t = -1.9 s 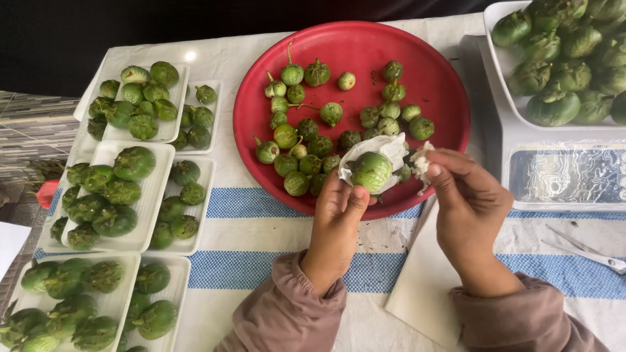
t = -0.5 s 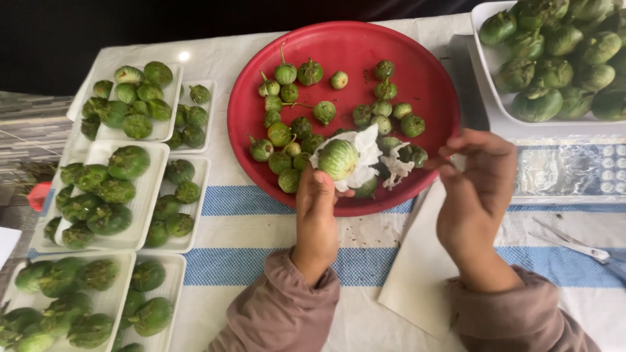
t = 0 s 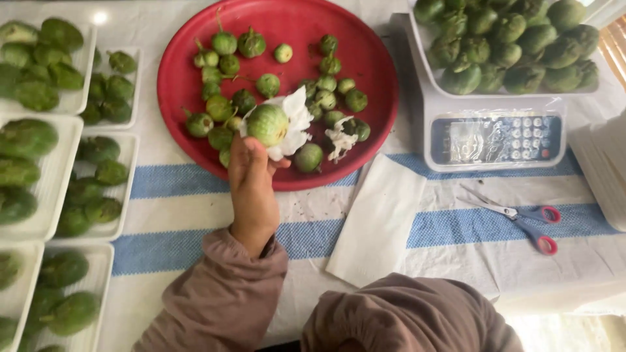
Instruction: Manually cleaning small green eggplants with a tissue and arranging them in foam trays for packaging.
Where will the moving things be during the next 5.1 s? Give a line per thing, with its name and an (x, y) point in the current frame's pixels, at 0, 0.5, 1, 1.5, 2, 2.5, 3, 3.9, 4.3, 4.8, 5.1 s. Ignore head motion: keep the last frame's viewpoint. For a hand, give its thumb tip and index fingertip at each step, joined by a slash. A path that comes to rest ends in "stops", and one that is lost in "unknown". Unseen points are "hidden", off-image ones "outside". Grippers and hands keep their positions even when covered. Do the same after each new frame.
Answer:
round green striped eggplant: (267, 125) (261, 113) (302, 129) (326, 146) (331, 153) (346, 135) (345, 148) (338, 156) (334, 146) (340, 149) (342, 145)
crumpled white tissue: (291, 122) (283, 116) (327, 136) (307, 137) (316, 136) (317, 147) (322, 133) (309, 150) (303, 153) (308, 154) (312, 148)
left hand: (248, 140)/(254, 117) (246, 134)/(246, 109) (281, 142)/(298, 123) (331, 161)/(314, 126) (312, 155)/(317, 140) (312, 156)/(320, 142) (319, 160)/(319, 150) (309, 153)/(311, 149) (316, 154)/(315, 132) (317, 156)/(315, 138) (303, 148)/(321, 136)

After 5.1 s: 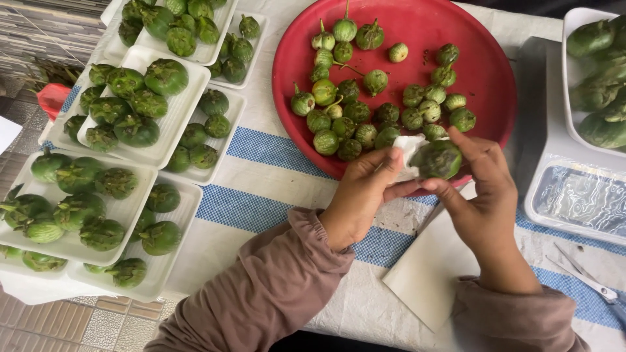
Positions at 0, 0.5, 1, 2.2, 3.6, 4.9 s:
round green striped eggplant: (438, 160) (435, 157) (424, 167) (432, 161) (424, 171) (434, 165)
crumpled white tissue: (406, 154) (415, 165) (400, 156) (402, 160) (401, 156) (405, 161)
left hand: (399, 152)/(416, 146) (413, 169)/(414, 141) (397, 164)/(404, 147) (403, 159)/(409, 147) (405, 151)/(408, 146) (411, 155)/(414, 139)
right hand: (427, 183)/(457, 131) (421, 180)/(450, 138) (426, 192)/(443, 144) (431, 187)/(453, 147) (423, 191)/(437, 141) (436, 184)/(443, 147)

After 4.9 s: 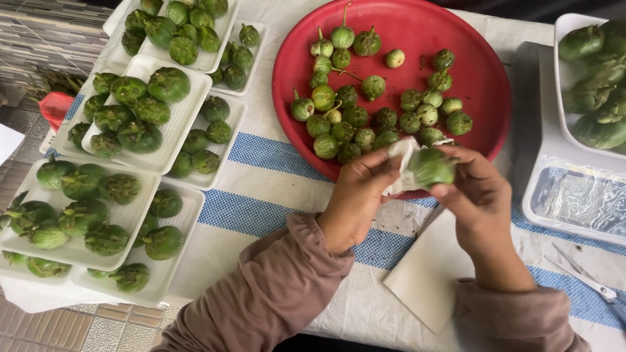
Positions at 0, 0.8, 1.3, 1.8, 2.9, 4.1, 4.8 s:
round green striped eggplant: (431, 168) (457, 150) (440, 171) (427, 170) (427, 164) (439, 167) (427, 151)
crumpled white tissue: (403, 164) (420, 184) (400, 167) (401, 179) (401, 167) (408, 178) (408, 166)
left hand: (408, 159)/(411, 143) (415, 186)/(421, 165) (400, 166)/(401, 143) (411, 170)/(413, 152) (392, 160)/(411, 144) (412, 175)/(414, 153) (407, 163)/(412, 141)
right hand: (434, 187)/(440, 150) (449, 168)/(473, 144) (451, 183)/(437, 151) (411, 188)/(440, 150) (414, 196)/(443, 142) (416, 192)/(468, 146) (412, 183)/(408, 187)

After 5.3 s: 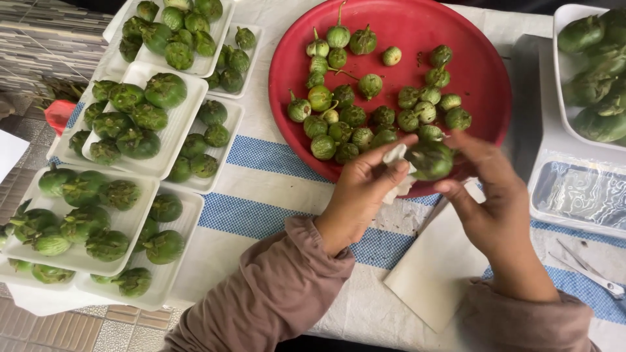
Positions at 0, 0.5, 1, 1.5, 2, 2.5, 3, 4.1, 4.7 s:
round green striped eggplant: (429, 160) (425, 166) (422, 164) (420, 165) (427, 162) (427, 164) (419, 161) (428, 175) (427, 176)
crumpled white tissue: (397, 170) (393, 171) (392, 172) (390, 170) (395, 179) (396, 166) (390, 160) (413, 173) (419, 162)
left hand: (407, 163)/(413, 137) (401, 164)/(404, 142) (398, 162)/(399, 153) (394, 159)/(402, 144) (398, 163)/(406, 154) (402, 161)/(406, 147) (398, 158)/(403, 144) (404, 166)/(426, 162) (411, 165)/(419, 155)
right hand: (440, 185)/(454, 142) (405, 188)/(447, 160) (410, 190)/(447, 152) (419, 191)/(442, 159) (413, 184)/(448, 148) (414, 187)/(452, 152) (417, 193)/(437, 157) (408, 196)/(435, 156) (409, 196)/(437, 156)

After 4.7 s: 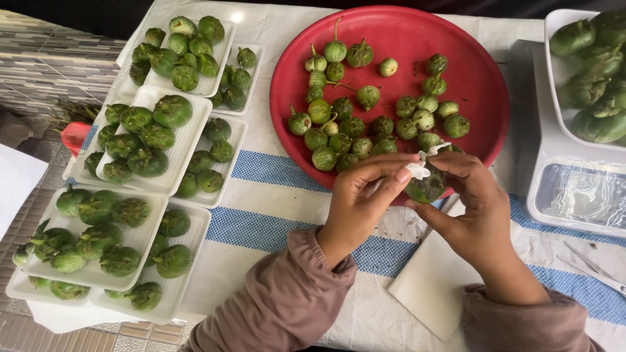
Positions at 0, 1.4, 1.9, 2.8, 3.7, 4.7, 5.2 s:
round green striped eggplant: (426, 185) (422, 184) (457, 160) (432, 178) (435, 175) (433, 181) (425, 173)
crumpled white tissue: (416, 171) (396, 198) (409, 201) (409, 223) (399, 210) (396, 200) (396, 201)
left hand: (408, 175)/(416, 165) (397, 170)/(404, 164) (410, 182)/(415, 179) (419, 189)/(420, 192) (406, 182)/(407, 178) (405, 179)/(407, 163) (401, 177)/(404, 170)
right hand: (409, 205)/(435, 164) (409, 215)/(437, 169) (486, 168)/(445, 160) (413, 201)/(449, 161) (421, 200)/(448, 158) (444, 200)/(446, 165) (423, 201)/(450, 171)

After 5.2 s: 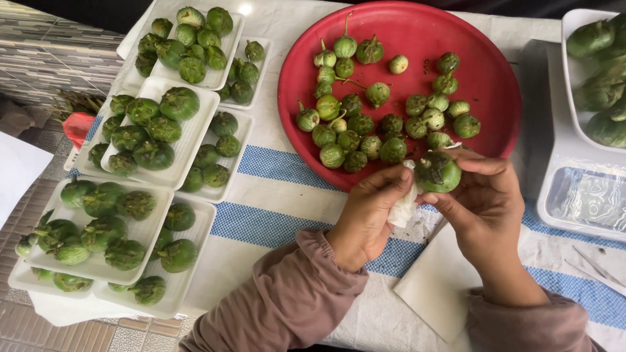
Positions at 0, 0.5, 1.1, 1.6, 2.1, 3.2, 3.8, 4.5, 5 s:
round green striped eggplant: (437, 172) (442, 167) (437, 168) (438, 172) outside outside hidden hidden hidden
crumpled white tissue: (404, 200) (408, 204) (411, 205) (415, 218) (393, 186) (430, 197) (444, 199) (289, 110) (273, 110)
left hand: (409, 176)/(413, 168) (418, 179)/(420, 168) (420, 181)/(413, 175) (426, 178)/(423, 181) (382, 160)/(399, 165) (426, 193)/(426, 182) (454, 208)/(446, 179) (272, 118)/(273, 101) (260, 119)/(258, 115)
right hand: (432, 200)/(461, 171) (434, 196)/(471, 174) (435, 193)/(466, 169) (432, 195)/(467, 172) outside (438, 212)/(456, 171) (463, 195)/(470, 178) (474, 176)/(492, 149) (405, 122)/(390, 109)

